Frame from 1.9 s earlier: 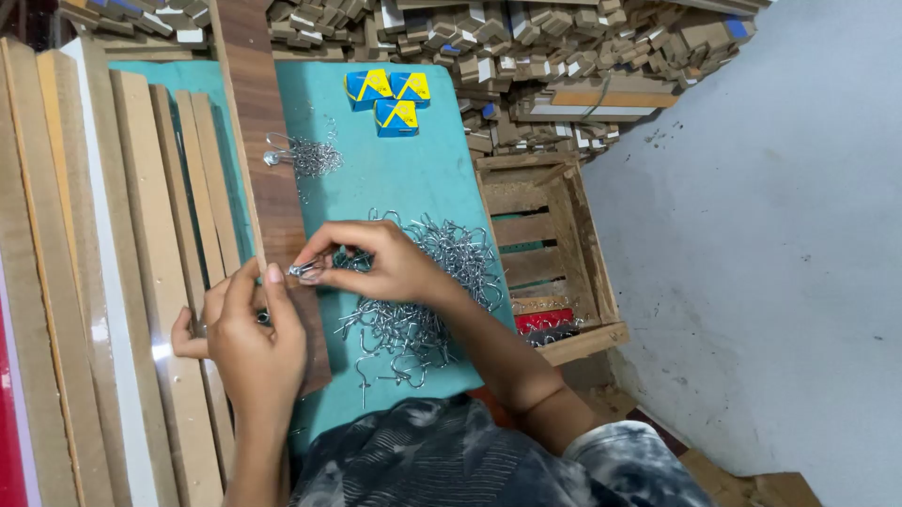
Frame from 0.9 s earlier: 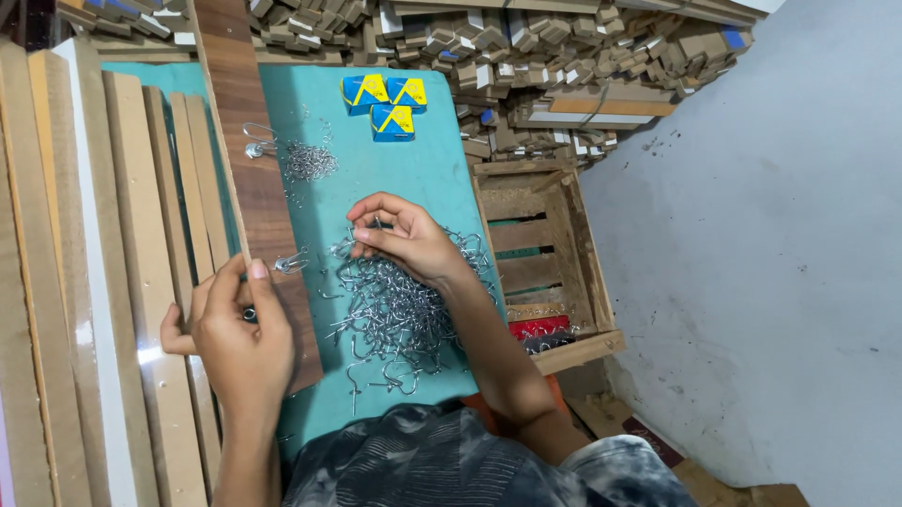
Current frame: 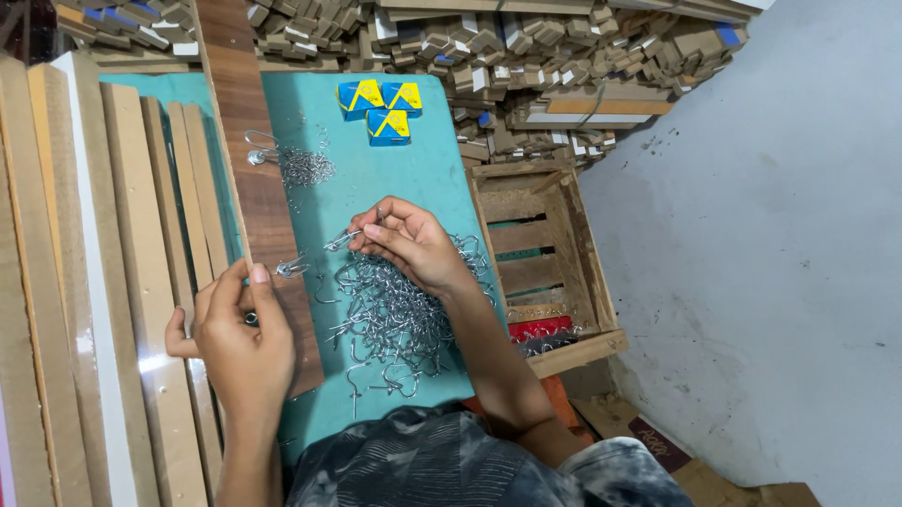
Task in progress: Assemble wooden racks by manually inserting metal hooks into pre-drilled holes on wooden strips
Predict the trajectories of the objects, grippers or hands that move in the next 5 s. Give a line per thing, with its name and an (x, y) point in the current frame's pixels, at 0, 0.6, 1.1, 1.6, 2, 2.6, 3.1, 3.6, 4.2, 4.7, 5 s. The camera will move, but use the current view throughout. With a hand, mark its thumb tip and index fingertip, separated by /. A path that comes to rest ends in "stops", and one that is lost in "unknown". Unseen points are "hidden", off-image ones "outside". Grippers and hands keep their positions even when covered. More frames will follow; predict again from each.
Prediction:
silver metal hook: (344, 238) (360, 241) (342, 242) (359, 222) (349, 232) (339, 241) (343, 288) (356, 286) (341, 326) (341, 330) (336, 347)
left hand: (258, 275)/(262, 264) (254, 276)/(252, 264) (270, 262)/(264, 253) (266, 263)/(259, 254) (271, 262)/(265, 254) (269, 260)/(266, 254) (282, 259)/(274, 254) (274, 261)/(268, 254) stops
right hand: (368, 230)/(367, 228) (358, 245)/(362, 239) (327, 248)/(328, 237) (362, 215)/(370, 209) (339, 230)/(347, 221) (331, 244)/(319, 215) (334, 324)/(306, 266) (342, 296)/(339, 280) (335, 331)/(332, 325) (339, 335)/(336, 329) (322, 352)/(322, 347)

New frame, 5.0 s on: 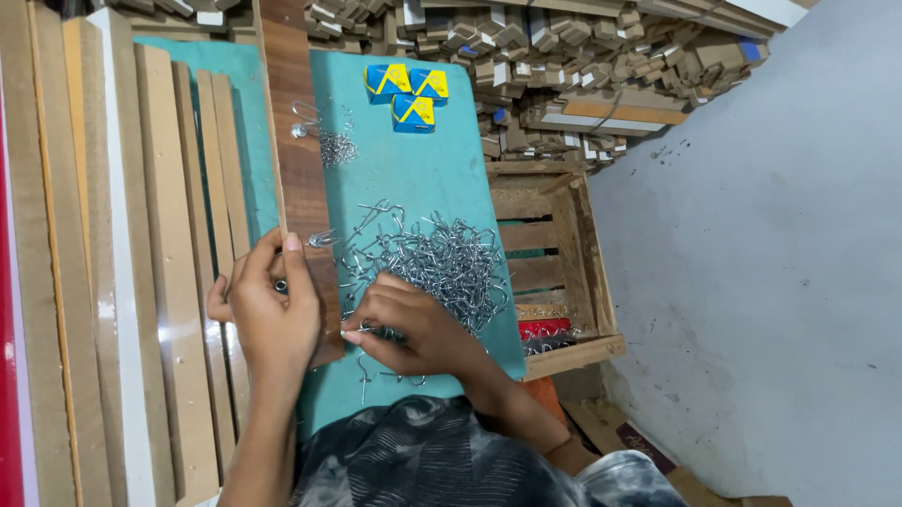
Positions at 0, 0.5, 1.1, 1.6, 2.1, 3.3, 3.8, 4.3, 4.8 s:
dark brown wood-grain strip: (299, 162) (302, 150) (336, 147) (298, 156) (309, 181) (322, 191) (321, 191) (312, 191) (311, 183)
silver metal hook: (321, 239) (321, 244) (345, 252) (314, 253) (323, 271) (336, 291) (335, 293) (328, 296) (323, 292)
silver metal hook: (359, 331) (357, 344) (343, 347) (326, 350) (328, 367) (338, 384) (338, 384) (332, 385) (327, 383)
silver metal hook: hidden hidden hidden (380, 206) (400, 187) (361, 83) (359, 79) (334, 76) (328, 60)
left hand: (295, 241)/(288, 233) (293, 245)/(305, 244) (319, 250)/(315, 241) (290, 256)/(296, 254) (300, 275)/(302, 271) (323, 295)/(307, 280) (322, 296)/(306, 280) (311, 300)/(294, 283) (305, 295)/(290, 274)
right hand: (346, 335)/(345, 330) (347, 344)/(345, 342) (344, 340)/(351, 346) (407, 221)/(391, 218) (407, 198)/(405, 196) (364, 85)/(366, 85) (366, 80)/(368, 83) (337, 73)/(352, 69) (313, 75)/(320, 55)

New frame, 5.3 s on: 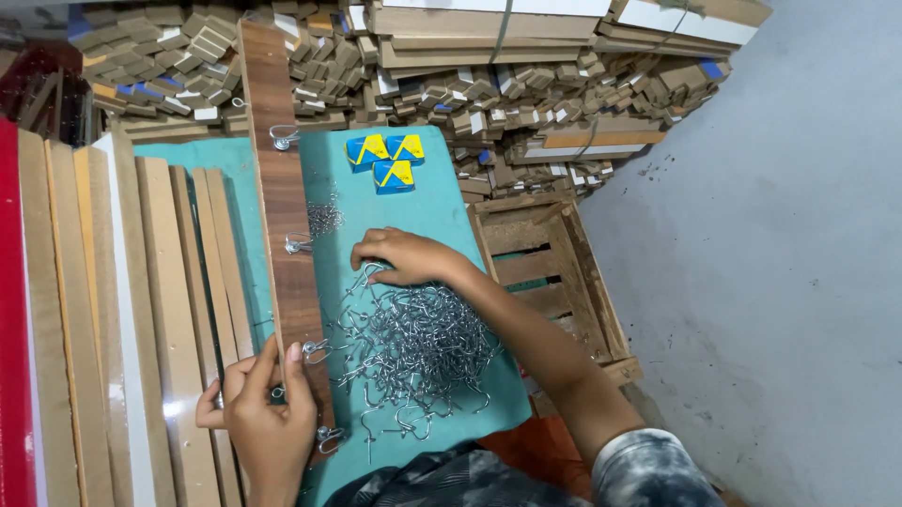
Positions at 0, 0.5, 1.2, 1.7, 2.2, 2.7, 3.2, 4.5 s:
dark brown wood-grain strip: (287, 246) (294, 249) (327, 260) (324, 297) (315, 312) (300, 308) (305, 303) (306, 301)
silver metal hook: (314, 349) (321, 350) (345, 363) (354, 403) (347, 421) (336, 425) (337, 420) (347, 415)
silver metal hook: (328, 438) (334, 439) (352, 445) (367, 467) (363, 486) (356, 486) (353, 482) (357, 476)
silver metal hook: (285, 138) (290, 137) (333, 153) (326, 219) (302, 231) (280, 240) (290, 234) (303, 229)
silver metal hook: (366, 270) (375, 215) (341, 113) (318, 163) (305, 186) (289, 171) (295, 124) (274, 129)
left hand: (299, 355)/(279, 340) (304, 355)/(286, 337) (324, 364)/(320, 354) (321, 356)/(317, 357) (305, 246)/(239, 186) (285, 200)/(253, 123) (295, 170)/(272, 132) (290, 166)/(268, 122)
right hand: (371, 283)/(355, 269) (372, 220)/(363, 224) (351, 96)/(332, 98) (321, 151)/(309, 154) (299, 164)/(286, 174) (303, 177)/(295, 169) (295, 118)/(298, 98) (281, 131)/(274, 121)

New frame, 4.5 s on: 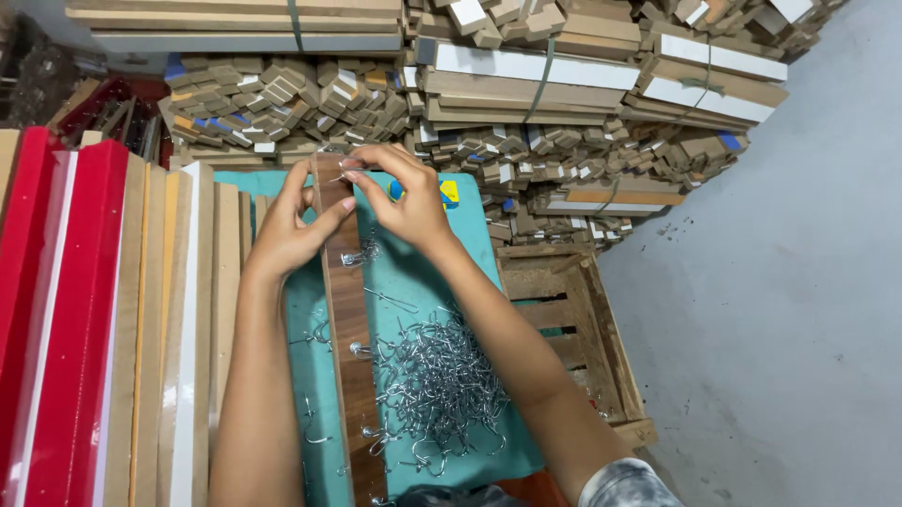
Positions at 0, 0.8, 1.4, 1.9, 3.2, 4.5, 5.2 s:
dark brown wood-grain strip: (348, 324) (351, 327) (356, 330) (359, 333) (366, 331) stops
silver metal hook: (354, 258) (357, 257) (360, 260) (368, 265) (377, 264) stops
silver metal hook: (347, 170) (353, 173) (361, 169) (371, 167) (385, 175) hidden (385, 177)
left hand: (351, 202)/(337, 162) (357, 201)/(342, 162) (360, 204)/(340, 165) (367, 207)/(350, 171) (376, 205)/(354, 168) (388, 209)/(352, 158) (384, 214)/(351, 163)
right hand: (352, 172)/(348, 164) (355, 175)/(352, 173) (348, 161)/(340, 160) (354, 160)/(346, 151) (390, 178)/(398, 178) (383, 184)/(384, 177) (393, 146)/(377, 155)

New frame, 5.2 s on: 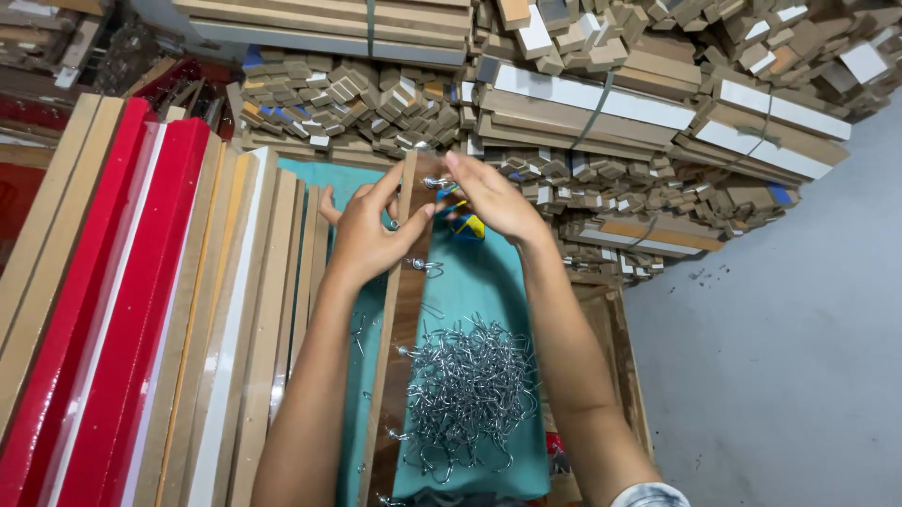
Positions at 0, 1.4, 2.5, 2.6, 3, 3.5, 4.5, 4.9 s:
dark brown wood-grain strip: (399, 327) (396, 321) (650, 410) (629, 395) (557, 383) (545, 396) (547, 403) (542, 408)
silver metal hook: (397, 435) (373, 430) hidden hidden hidden hidden hidden hidden
silver metal hook: (389, 500) (355, 496) hidden hidden hidden hidden hidden hidden
silver metal hook: (424, 266) (417, 255) (747, 438) (716, 415) (614, 387) hidden hidden hidden
silver metal hook: (438, 182) (434, 173) (797, 452) (754, 424) (631, 388) hidden hidden hidden
left hand: (433, 216)/(409, 164) (431, 248)/(407, 190) (659, 417)/(619, 392) (650, 405)/(606, 384) (582, 368)/(564, 375) (553, 394)/(532, 389) (561, 404)/(546, 397) (560, 406)/(542, 393)
right hand: (452, 154)/(433, 160) (394, 307)/(391, 283) (706, 415)/(686, 426) (672, 401)/(657, 403) (585, 386)/(576, 389) (552, 420)/(547, 405) (566, 434)/(570, 416) (572, 445)/(566, 418)

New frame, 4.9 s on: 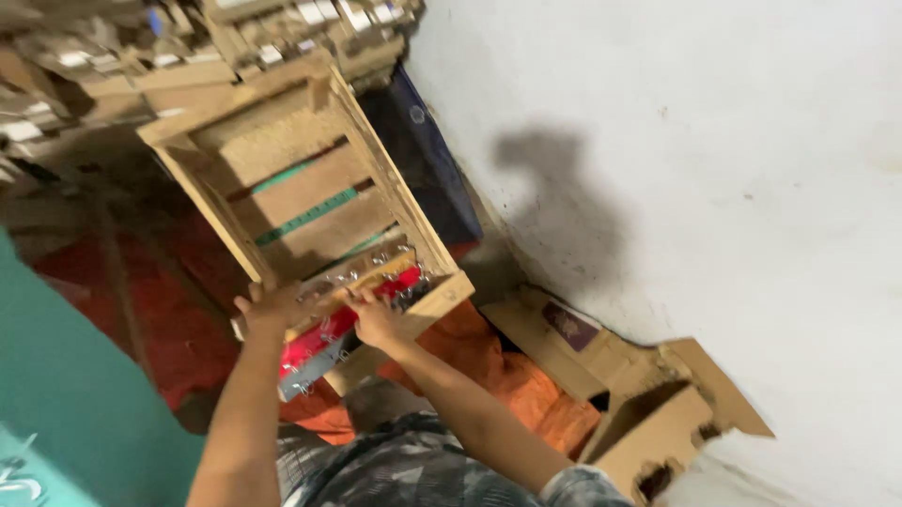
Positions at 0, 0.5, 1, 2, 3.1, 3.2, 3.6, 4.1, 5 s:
left hand: (316, 292)/(301, 280) (326, 293)/(302, 273) outside unknown
right hand: (355, 320)/(341, 292) (331, 322)/(333, 295) (79, 346)/(53, 347) outside outside outside outside outside outside

